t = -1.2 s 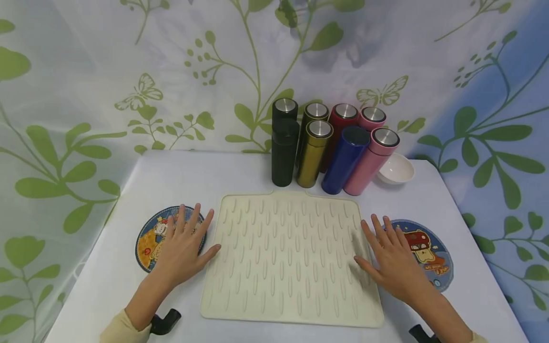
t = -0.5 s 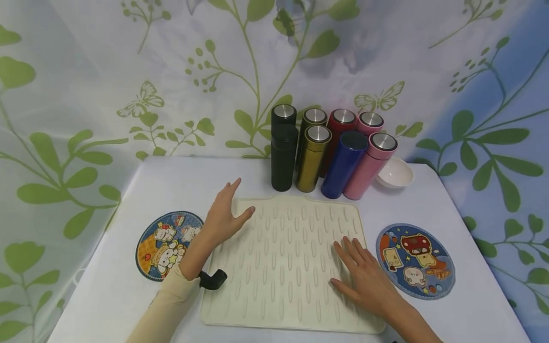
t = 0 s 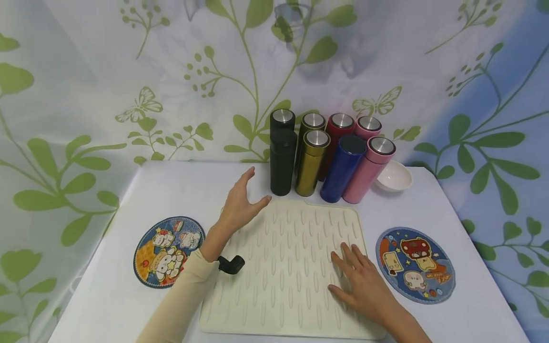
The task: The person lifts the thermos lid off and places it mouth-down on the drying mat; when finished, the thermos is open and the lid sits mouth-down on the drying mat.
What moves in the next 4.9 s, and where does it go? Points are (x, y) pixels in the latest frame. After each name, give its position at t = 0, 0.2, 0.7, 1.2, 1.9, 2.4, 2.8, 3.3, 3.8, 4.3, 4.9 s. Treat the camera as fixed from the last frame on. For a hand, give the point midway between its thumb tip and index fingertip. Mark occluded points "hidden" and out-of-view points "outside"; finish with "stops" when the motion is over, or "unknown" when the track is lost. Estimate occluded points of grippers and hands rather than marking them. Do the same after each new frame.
black thermos with steel strainer: (282, 168) (282, 168) (282, 168) (282, 168) (275, 172) (262, 190) (257, 209) (254, 233) (254, 246) stops
all-black thermos lid: (284, 139) (284, 139) (284, 139) (284, 139) (281, 156) (278, 179) (288, 206) (299, 233) (301, 248) stops
left hand: (265, 183) (270, 180) (279, 169) (284, 162) (282, 170) (273, 187) (268, 209) (270, 232) (274, 246) stops
right hand: (335, 271) (334, 271) (334, 272) (334, 270) (334, 270) (334, 270) (334, 253) (317, 238) (298, 242) (295, 245) (301, 239)

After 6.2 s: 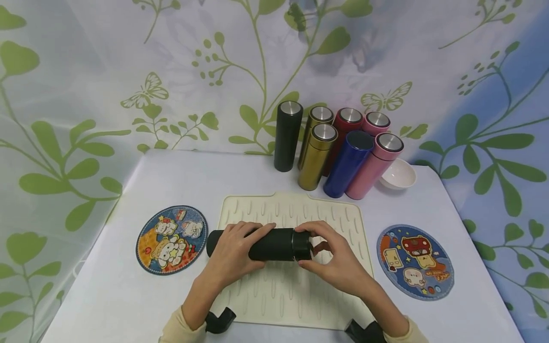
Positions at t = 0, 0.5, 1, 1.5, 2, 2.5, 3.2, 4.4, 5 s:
black thermos with steel strainer: (254, 244) (255, 247) (225, 228) (206, 229) (198, 232) (193, 230) (197, 228) (169, 176) (171, 153)
all-black thermos lid: (303, 245) (304, 244) (306, 238) (280, 232) (256, 225) (247, 214) stops
left hand: (274, 245) (273, 247) (234, 228) (216, 227) (209, 229) (204, 226) (206, 224) (173, 174) (173, 147)
right hand: (301, 247) (304, 252) (306, 241) (280, 233) (255, 225) (247, 213) (250, 211) (337, 271) (336, 279)

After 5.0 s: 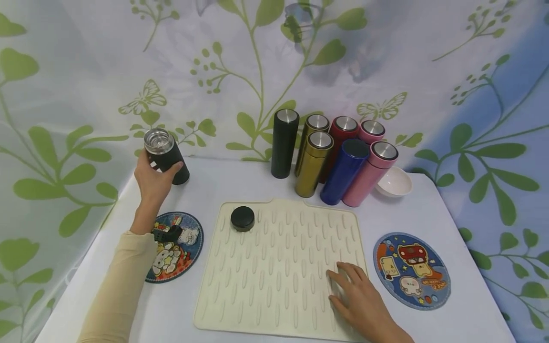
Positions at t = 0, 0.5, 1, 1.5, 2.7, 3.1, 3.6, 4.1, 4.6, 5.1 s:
black thermos with steel strainer: (168, 159) (168, 146) stops
black thermos body: (284, 149) (284, 149) (284, 149) (284, 149) (284, 149) (284, 149) (284, 149) (285, 148) (282, 155) (272, 165)
black lid with silver top: (287, 118) (287, 118) (287, 118) (287, 118) (287, 118) (287, 118) (287, 118) (287, 118) (282, 131) (269, 145)
left hand: (170, 153) (169, 139) (169, 139) (168, 141) (231, 152) (259, 150) (279, 148) (288, 143) (284, 150) (278, 160)

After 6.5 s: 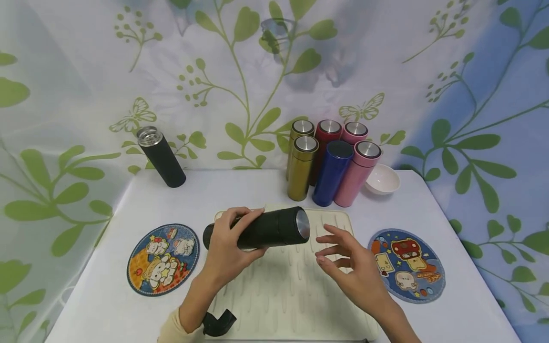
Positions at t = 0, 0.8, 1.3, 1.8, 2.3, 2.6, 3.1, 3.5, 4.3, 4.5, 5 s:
black thermos body: (254, 231) (247, 258) (246, 261) (246, 258) (242, 260) (243, 261) (243, 261) (239, 259) (205, 243) (198, 244) (190, 243)
black lid with silver top: (296, 225) (299, 258) (293, 262) (298, 260) (292, 256) (293, 260) (294, 259) (292, 258) (268, 266) (256, 268) (233, 272)
left hand: (269, 230) (269, 259) (266, 263) (268, 259) (265, 260) (265, 261) (267, 261) (261, 260) (212, 242) (206, 240) (201, 238)
right hand: (321, 244) (295, 252) (288, 264) (295, 252) (295, 243) (290, 253) (294, 248) (291, 259) (267, 269) (255, 270) (232, 273)

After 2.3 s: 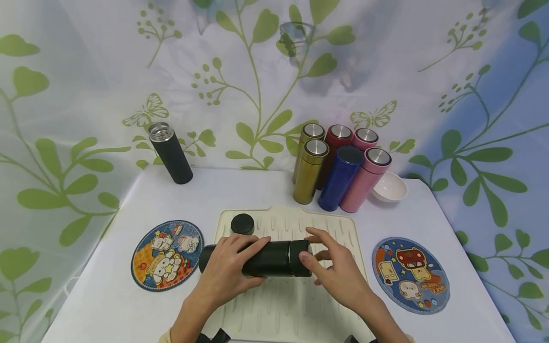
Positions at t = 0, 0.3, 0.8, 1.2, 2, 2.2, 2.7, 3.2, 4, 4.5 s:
black thermos body: (250, 259) (250, 260) (250, 260) (247, 259) (214, 240) (208, 241) (200, 240) (196, 238) (178, 214) (162, 195)
black lid with silver top: (300, 258) (301, 262) (302, 261) (300, 259) (274, 267) (262, 269) (238, 272) (232, 276) stops
left hand: (272, 261) (272, 262) (273, 262) (267, 261) (221, 240) (215, 237) (210, 236) (206, 233) (185, 214) (164, 193)
right hand: (303, 245) (298, 255) (302, 250) (300, 261) (273, 270) (261, 271) (237, 272) (232, 275) (279, 280) (333, 287)

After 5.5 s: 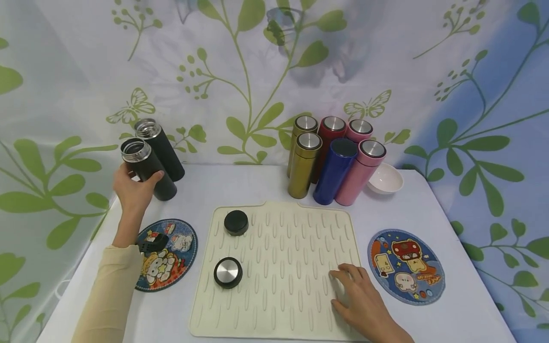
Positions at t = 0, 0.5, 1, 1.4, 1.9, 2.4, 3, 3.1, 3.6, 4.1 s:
left hand: (150, 166) (147, 163) (145, 162) (146, 163) (144, 166) (152, 146) (256, 161) (267, 163) (296, 171) (307, 163)

